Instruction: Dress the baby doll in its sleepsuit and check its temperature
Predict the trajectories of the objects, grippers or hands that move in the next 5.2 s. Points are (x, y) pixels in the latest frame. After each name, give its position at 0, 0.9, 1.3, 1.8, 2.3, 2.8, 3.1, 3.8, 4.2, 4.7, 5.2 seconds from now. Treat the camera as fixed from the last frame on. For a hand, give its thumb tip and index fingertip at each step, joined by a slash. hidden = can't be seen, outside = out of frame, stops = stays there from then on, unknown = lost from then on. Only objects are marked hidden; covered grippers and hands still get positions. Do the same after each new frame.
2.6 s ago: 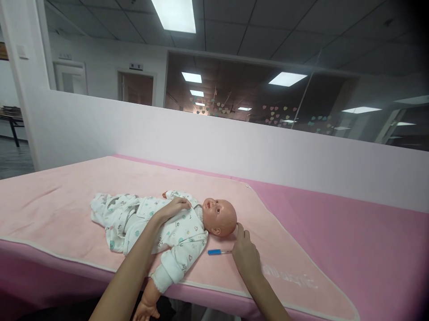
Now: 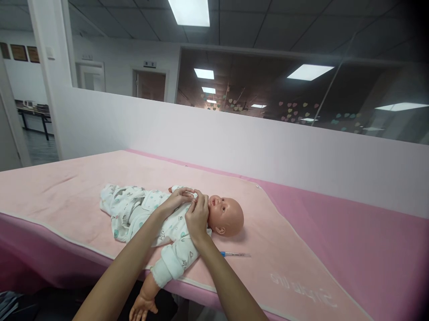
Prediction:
left hand: (194, 199)/(196, 193) (181, 206)/(188, 197) (175, 209)/(187, 195) (177, 205)/(184, 188) (177, 202)/(184, 187) (177, 202)/(184, 188) (178, 203)/(185, 186) (162, 206)/(172, 191) (161, 201)/(166, 184) stops
right hand: (196, 202)/(193, 190) (199, 204)/(191, 197) (199, 205)/(190, 198) (177, 208)/(173, 207) (178, 206)/(176, 204) (178, 203)/(177, 203) (179, 203)/(178, 203) (184, 204)/(179, 205) (157, 205)/(159, 201) (161, 204)/(160, 204) (164, 201)/(165, 197)

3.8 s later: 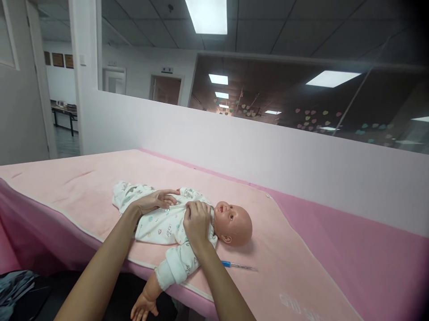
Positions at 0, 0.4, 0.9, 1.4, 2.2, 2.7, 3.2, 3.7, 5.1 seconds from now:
thermometer with blue cap: (239, 267) (239, 267) (239, 267) (239, 267) (239, 267) (234, 258) hidden hidden hidden
left hand: (170, 207)/(181, 194) (169, 202)/(175, 185) (169, 201)/(173, 185) (169, 201)/(174, 186) (171, 207)/(184, 201) (204, 209)/(210, 205) (199, 191)/(199, 187) (192, 195)/(198, 190) (185, 199)/(189, 195)
right hand: (191, 207)/(186, 208) (165, 206)/(168, 202) (169, 205)/(168, 205) (172, 202)/(173, 198) (237, 254)/(227, 242) (250, 260)/(243, 261) (213, 199)/(209, 203) (211, 200)/(207, 200) (241, 203)/(235, 208)

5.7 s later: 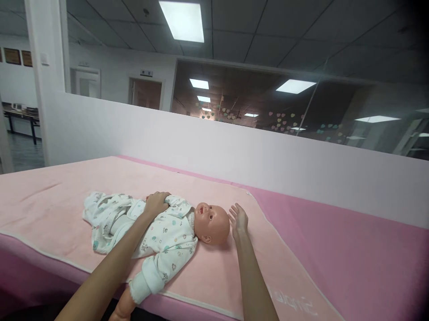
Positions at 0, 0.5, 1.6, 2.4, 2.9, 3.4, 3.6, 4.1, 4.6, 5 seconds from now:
left hand: (165, 204)/(171, 197) (164, 204)/(171, 197) (164, 204)/(171, 196) (164, 204)/(171, 196) (164, 204)/(171, 196) (164, 204)/(171, 197) (164, 204)/(171, 197) (164, 204)/(171, 196) (165, 190)/(169, 183) (182, 216)/(187, 205)
right hand: (236, 205)/(235, 201) (223, 205)/(210, 211) (222, 206)/(215, 203) (231, 201)/(228, 200) (215, 204)/(211, 203) (221, 205)/(210, 209) (218, 207)/(209, 209) (230, 202)/(226, 199) (219, 203)/(210, 208) (218, 203)/(208, 208)

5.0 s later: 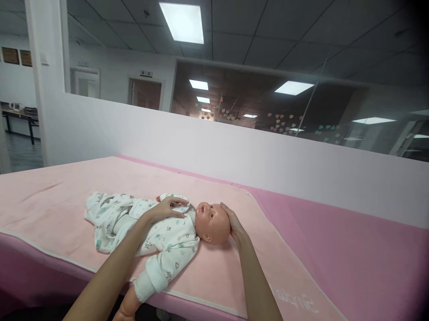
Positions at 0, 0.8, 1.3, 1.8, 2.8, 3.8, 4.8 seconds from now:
thermometer with blue cap: hidden hidden (202, 206) (220, 260) stops
left hand: (184, 215)/(189, 204) (176, 193)/(178, 191) (180, 203)/(183, 202) (180, 201)/(183, 200) (179, 201)/(181, 199) (181, 212)/(186, 211) (182, 209)/(185, 208)
right hand: (219, 202)/(210, 207) (185, 200)/(189, 208) (225, 213)/(222, 226) (234, 254)/(246, 271) (183, 215)/(181, 216) (184, 218)/(175, 217) (185, 210)/(181, 205)

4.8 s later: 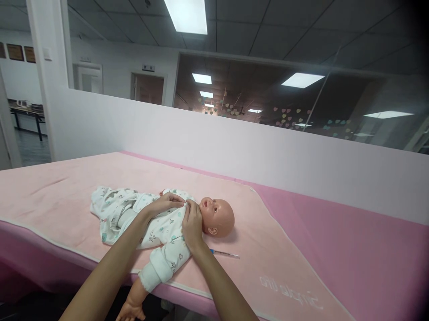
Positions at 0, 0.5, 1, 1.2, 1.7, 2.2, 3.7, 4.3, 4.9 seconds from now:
left hand: (185, 204)/(189, 203) (185, 203)/(189, 203) (185, 207)/(188, 204) (185, 205)/(188, 204) (184, 204)/(188, 204) (185, 205)/(189, 205) (168, 212)/(173, 203) (166, 208)/(172, 200) (167, 206)/(171, 204)
right hand: (189, 206)/(185, 200) (189, 207)/(185, 201) (191, 206)/(187, 200) (187, 209)/(184, 202) (186, 209)/(184, 202) (186, 208)/(183, 203) (173, 209)/(170, 206) (171, 209)/(170, 207) (166, 211)/(169, 202)

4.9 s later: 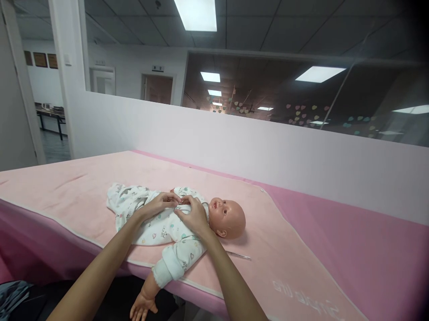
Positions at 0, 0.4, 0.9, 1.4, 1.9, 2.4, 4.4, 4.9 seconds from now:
left hand: (178, 205)/(181, 203) (179, 202)/(183, 197) (171, 188)/(175, 186) (163, 203)/(168, 197) (162, 209)/(166, 204) (163, 209)/(166, 204) unknown
right hand: (177, 210)/(180, 201) (180, 205)/(182, 197) (160, 210)/(161, 206) (166, 205)/(165, 207) (166, 206)/(165, 207) (165, 206)/(165, 207) (171, 205)/(167, 206) (171, 211)/(167, 209)

